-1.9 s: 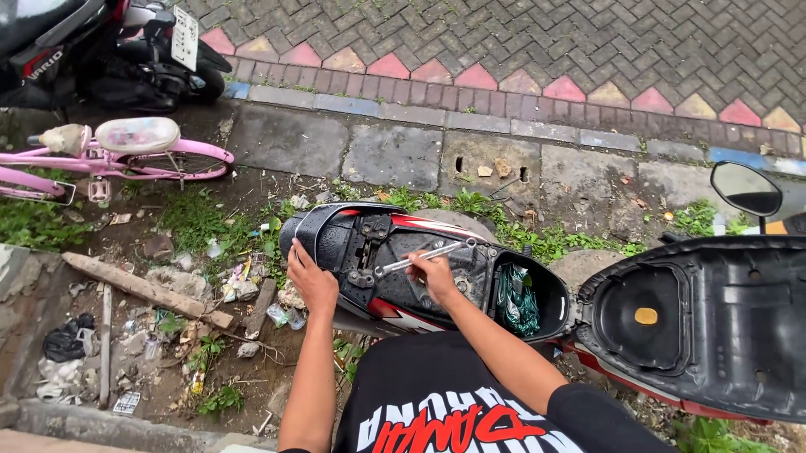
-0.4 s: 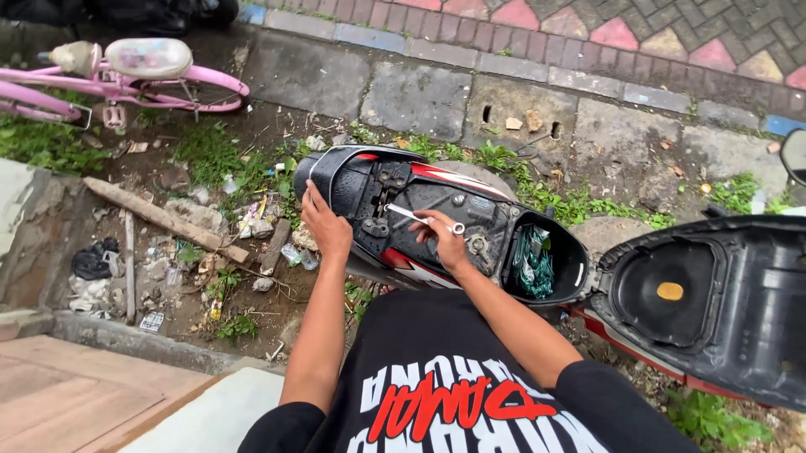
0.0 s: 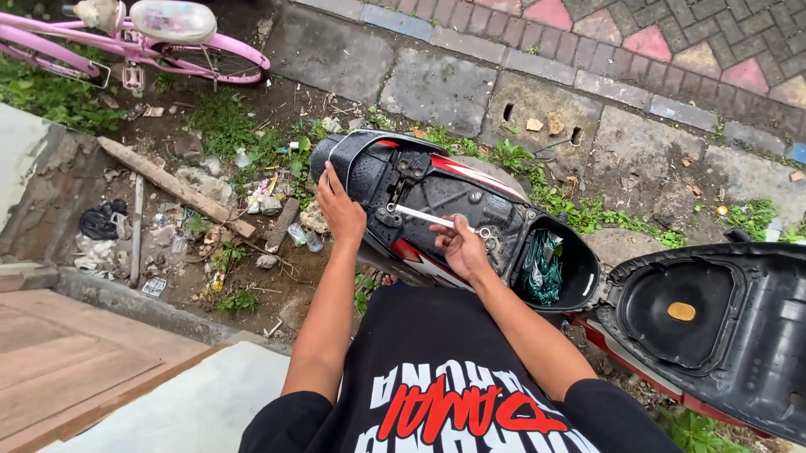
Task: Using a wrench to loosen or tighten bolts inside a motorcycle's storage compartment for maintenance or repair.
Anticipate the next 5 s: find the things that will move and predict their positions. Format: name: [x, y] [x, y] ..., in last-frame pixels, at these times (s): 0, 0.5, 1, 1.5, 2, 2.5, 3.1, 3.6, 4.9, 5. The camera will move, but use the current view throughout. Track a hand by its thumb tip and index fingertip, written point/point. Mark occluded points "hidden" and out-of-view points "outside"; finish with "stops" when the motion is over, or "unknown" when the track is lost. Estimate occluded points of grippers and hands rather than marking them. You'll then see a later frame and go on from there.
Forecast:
silver ring wrench: [437, 220] [432, 220] [428, 216] [426, 214] [427, 204] [393, 160] [412, 173] [372, 164] [419, 227] [438, 227]
right hand: [457, 217]/[443, 217] [456, 214]/[438, 217] [447, 210]/[432, 211] [446, 207]/[432, 208] [441, 194]/[433, 201] [382, 168]/[387, 171] [412, 168]/[405, 174] [365, 171]/[372, 172] [431, 215]/[425, 221] [450, 221]/[442, 227]

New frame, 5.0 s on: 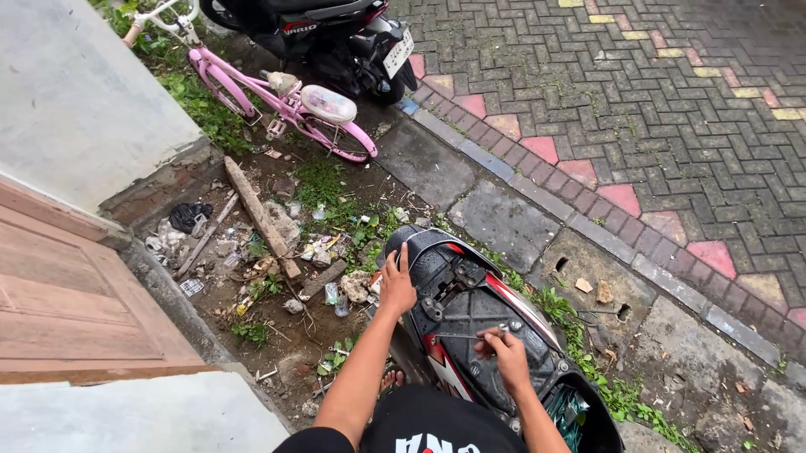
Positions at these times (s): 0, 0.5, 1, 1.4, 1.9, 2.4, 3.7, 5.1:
silver ring wrench: [476, 335] [509, 354] [486, 332] [484, 334] [458, 346] [467, 346] stops
right hand: [489, 334]/[479, 336] [512, 388]/[503, 380] [496, 358]/[486, 356] [489, 347]/[484, 368] [466, 356]/[469, 375] [473, 355]/[473, 374] [468, 357]/[480, 374] [474, 354]/[471, 371]

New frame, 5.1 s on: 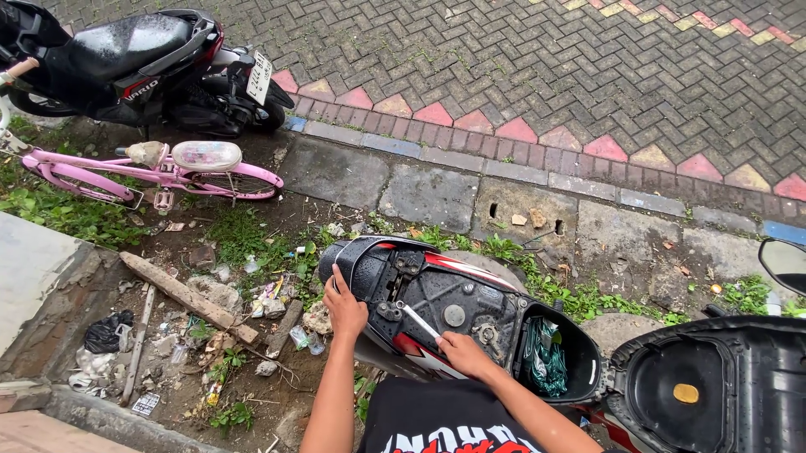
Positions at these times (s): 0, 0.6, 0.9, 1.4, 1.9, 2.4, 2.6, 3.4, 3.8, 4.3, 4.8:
silver ring wrench: [432, 331] [428, 319] [412, 336] [404, 324] [413, 312] [397, 273] [405, 272] [446, 332] [478, 313] [474, 317] [475, 321]
left hand: [356, 304]/[332, 266] [359, 306]/[332, 268] [356, 307]/[331, 267] [369, 312]/[331, 267] [366, 309]/[332, 265] [364, 311]/[333, 265] [366, 315]/[334, 267] [395, 314]/[389, 298] [385, 318]/[389, 307] [384, 311]/[384, 306] [384, 309]/[384, 305]
right hand: [437, 338]/[441, 354] [432, 320]/[426, 326] [412, 335]/[411, 335] [404, 324]/[404, 325] [412, 314]/[413, 313] [394, 279]/[395, 271] [399, 282]/[403, 276] [448, 328]/[447, 333] [480, 311]/[478, 319] [475, 316]/[472, 323] [476, 320]/[473, 327]

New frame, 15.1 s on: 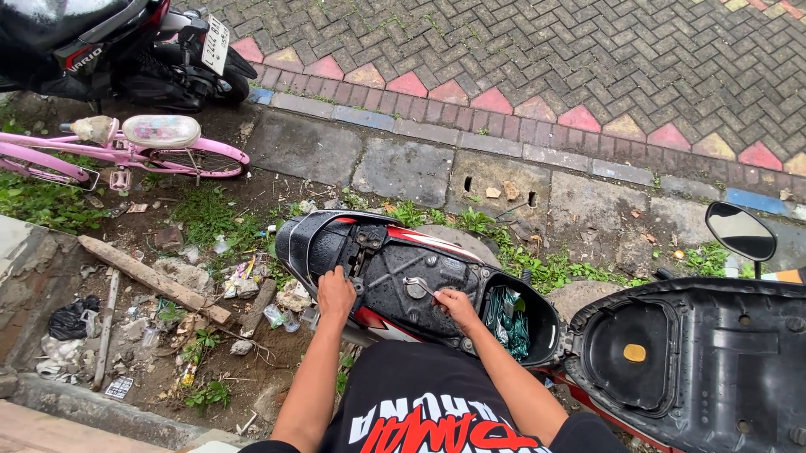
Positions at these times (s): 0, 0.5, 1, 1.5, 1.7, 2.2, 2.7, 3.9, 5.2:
silver ring wrench: [433, 294] [435, 294] [432, 294] [428, 292] [425, 295] [412, 297] [362, 300] [367, 245] [366, 291]
left hand: [349, 282]/[343, 278] [348, 281]/[343, 280] [348, 280]/[343, 278] [347, 278]/[341, 275] [348, 276]/[341, 276] [345, 281]/[342, 276] [311, 251]/[292, 227] [299, 258]/[282, 226] [313, 267]/[286, 225]
right hand: [433, 291]/[432, 301] [435, 292]/[434, 302] [432, 292]/[431, 302] [430, 292]/[429, 301] [425, 294]/[423, 303] [413, 295]/[412, 303] [371, 309]/[362, 291] [361, 249]/[363, 250] [364, 287]/[374, 296]

